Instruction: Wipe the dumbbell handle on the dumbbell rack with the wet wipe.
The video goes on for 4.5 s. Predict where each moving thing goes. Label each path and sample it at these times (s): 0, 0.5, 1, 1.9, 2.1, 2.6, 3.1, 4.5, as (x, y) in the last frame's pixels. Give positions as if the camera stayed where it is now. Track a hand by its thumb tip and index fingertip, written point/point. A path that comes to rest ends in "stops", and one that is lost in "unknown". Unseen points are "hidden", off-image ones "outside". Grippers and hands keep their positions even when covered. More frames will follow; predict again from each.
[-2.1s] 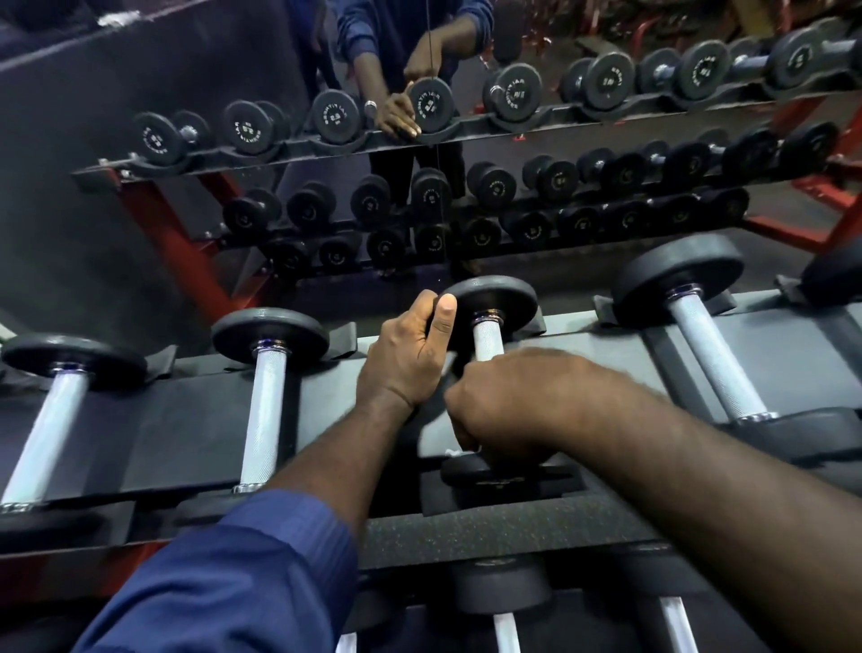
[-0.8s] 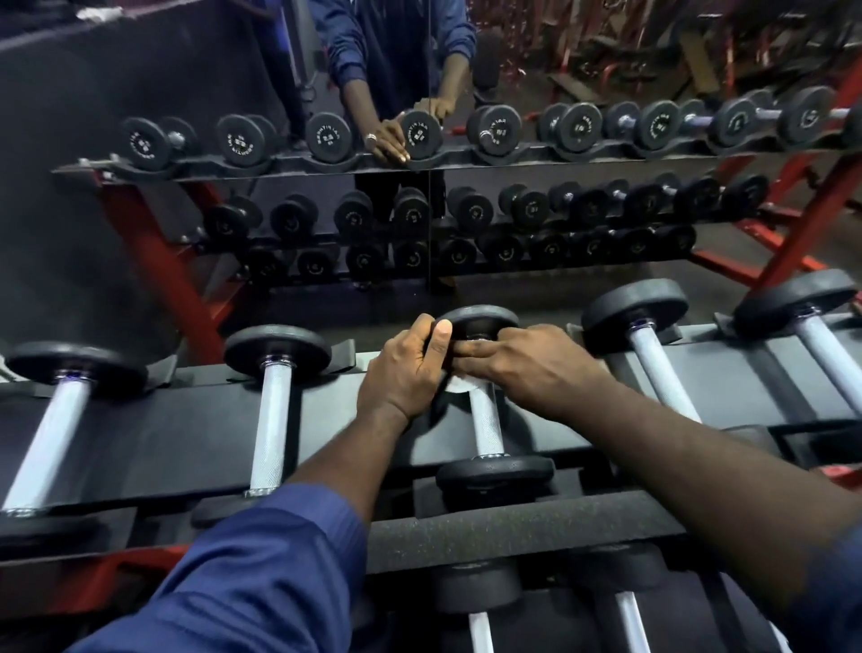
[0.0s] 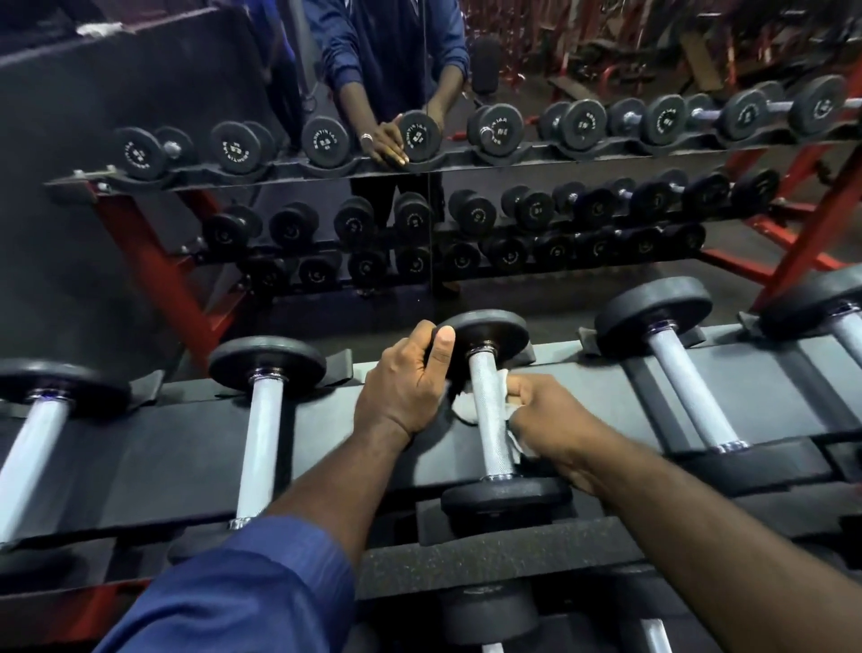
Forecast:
white wet wipe: (490, 407) (492, 394) (514, 466) (631, 422) (718, 470) outside (812, 313) (707, 366)
left hand: (448, 332)/(435, 356) (451, 330)/(435, 353) (448, 329)/(435, 355) (530, 362)/(480, 303) (595, 399)/(552, 335) (745, 419)/(683, 344) (671, 299)/(632, 282) (659, 307)/(620, 294)
right hand: (484, 427)/(469, 411) (528, 387)/(470, 385) (559, 453)/(480, 462) (634, 415)/(616, 406) (717, 454)/(693, 442) outside (823, 327)/(818, 298) (696, 359)/(675, 346)

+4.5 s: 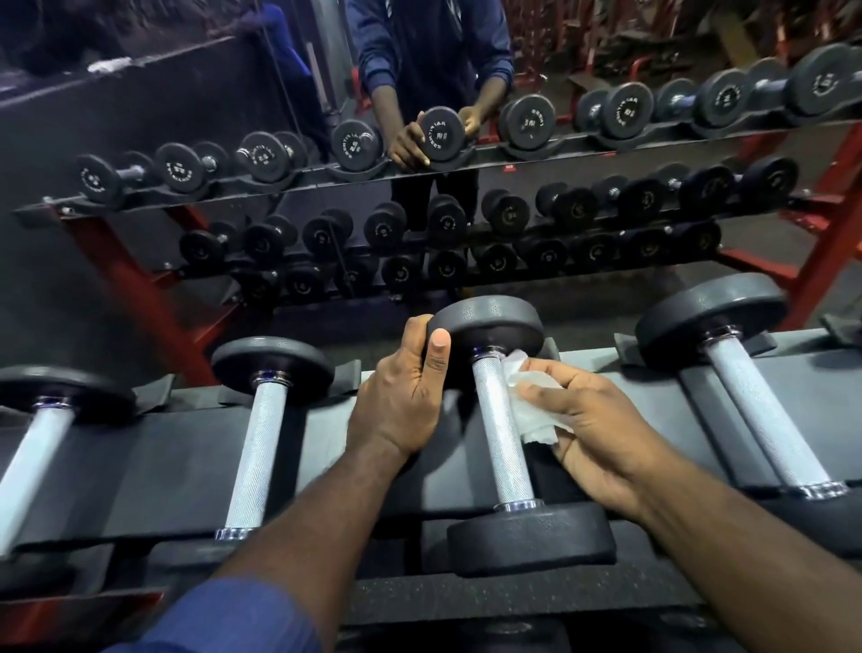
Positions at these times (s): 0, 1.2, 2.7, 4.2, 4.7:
white wet wipe: (535, 401) (462, 408) (517, 415) (511, 380) (490, 374)
right hand: (519, 393)/(504, 375) (470, 409)/(473, 417) (501, 410)/(471, 389) (522, 378)/(509, 360) (511, 374)/(493, 356)

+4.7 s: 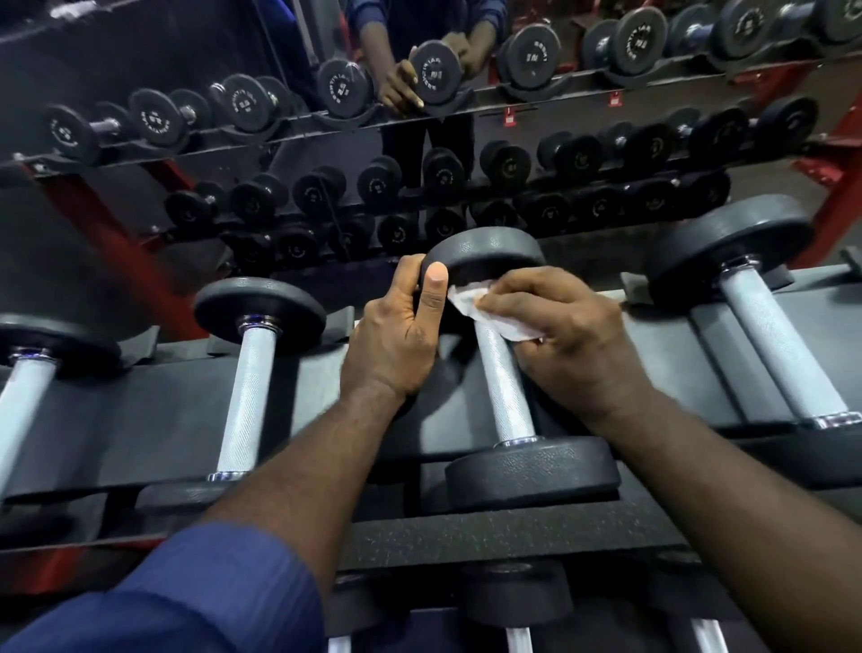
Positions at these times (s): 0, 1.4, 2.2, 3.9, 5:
white wet wipe: (490, 312) (490, 384) (574, 416) (485, 469) (565, 430)
left hand: (433, 266)/(432, 260) (454, 279)/(424, 247) (460, 284)/(427, 263) (467, 283)/(437, 237) (462, 281)/(433, 238)
right hand: (514, 311)/(493, 293) (551, 401)/(495, 415) (566, 421)/(551, 429) (455, 438)/(467, 438) (552, 436)/(541, 450)

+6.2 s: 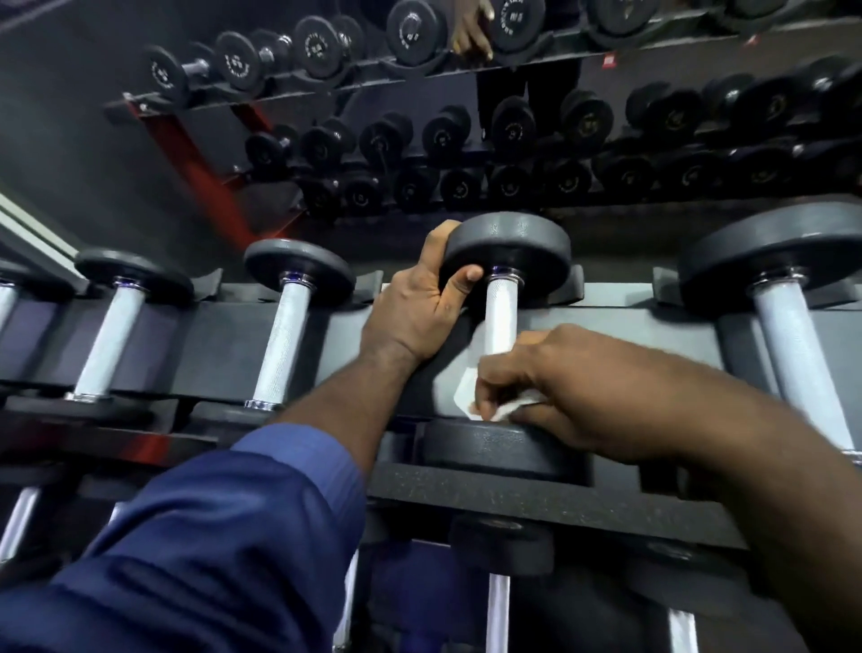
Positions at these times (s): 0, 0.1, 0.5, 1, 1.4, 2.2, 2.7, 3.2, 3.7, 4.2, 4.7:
white wet wipe: (488, 399) (484, 399) (465, 408) (460, 407) (496, 375) outside outside (842, 270) (853, 272) (819, 304) (806, 297)
left hand: (477, 261)/(455, 219) (476, 263)/(453, 220) (473, 263)/(452, 222) (472, 264)/(455, 224) (461, 253)/(458, 222) (775, 284)/(724, 228) (762, 233)/(725, 242) (763, 236)/(714, 251) (771, 236)/(716, 249) (781, 236)/(718, 246) (771, 236)/(717, 250)
right hand: (501, 414)/(485, 404) (517, 411)/(476, 410) (488, 415)/(447, 421) (473, 414)/(452, 409) (492, 377)/(471, 346) outside outside (840, 281)/(813, 267) (861, 272)/(852, 312) outside/(849, 307) (843, 297)/(849, 326)

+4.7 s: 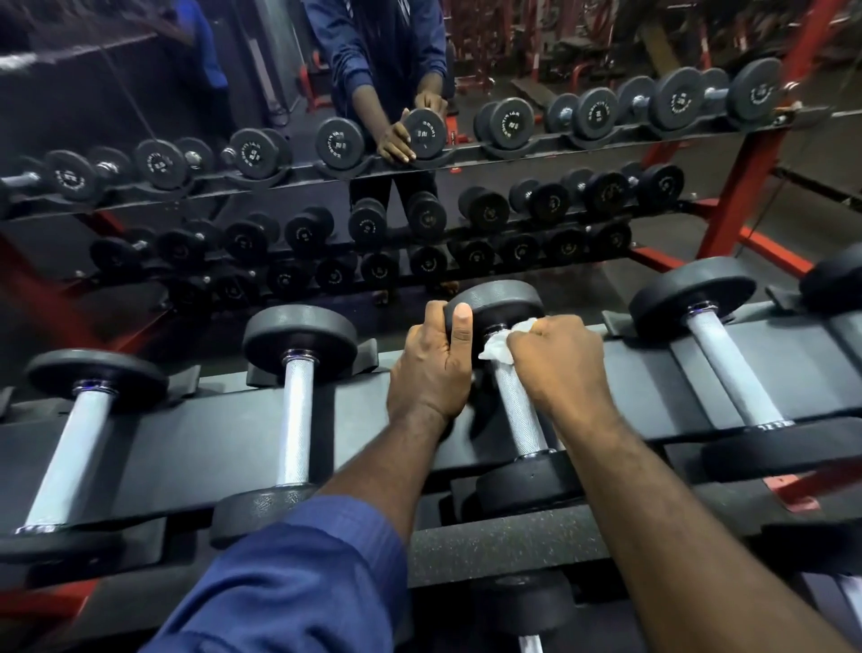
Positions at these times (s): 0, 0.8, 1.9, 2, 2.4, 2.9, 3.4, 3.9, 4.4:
white wet wipe: (504, 345) (510, 338) (486, 334) (483, 334) (493, 339) (504, 346) (515, 352) (533, 357) (544, 391)
left hand: (463, 306)/(455, 317) (465, 307)/(456, 316) (469, 304)/(457, 316) (471, 305)/(459, 317) (466, 305)/(460, 307) (457, 307)/(454, 304) (448, 310)/(453, 321) (449, 309)/(453, 324) (474, 312)/(452, 292)
right hand: (524, 341)/(529, 361) (528, 336)/(525, 360) (485, 366)/(493, 373) (485, 360)/(487, 367) (487, 354)/(491, 364) (512, 363)/(488, 345) (527, 353)/(508, 352) (516, 343)/(516, 368) (528, 386)/(547, 406)

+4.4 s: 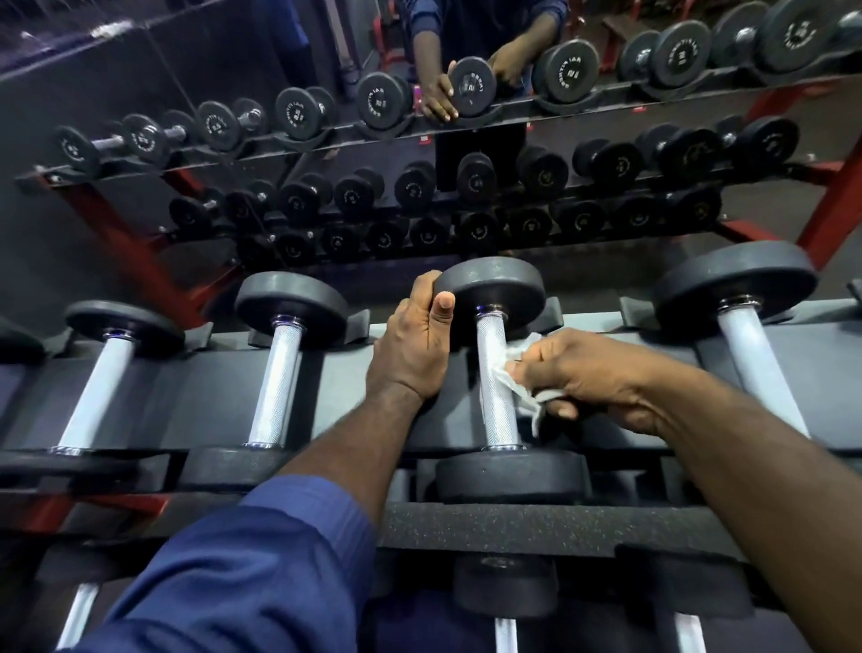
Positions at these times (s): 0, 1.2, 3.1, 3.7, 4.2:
white wet wipe: (524, 382) (536, 421) (427, 440) (515, 411) (475, 392)
left hand: (447, 291)/(444, 267) (449, 293)/(445, 256) (461, 290)/(454, 289) (452, 284)/(443, 278) (451, 283)/(443, 281)
right hand: (507, 375)/(525, 399) (544, 450)/(546, 461) (448, 441)/(452, 434) (532, 421)/(512, 416) (486, 417)/(452, 407)

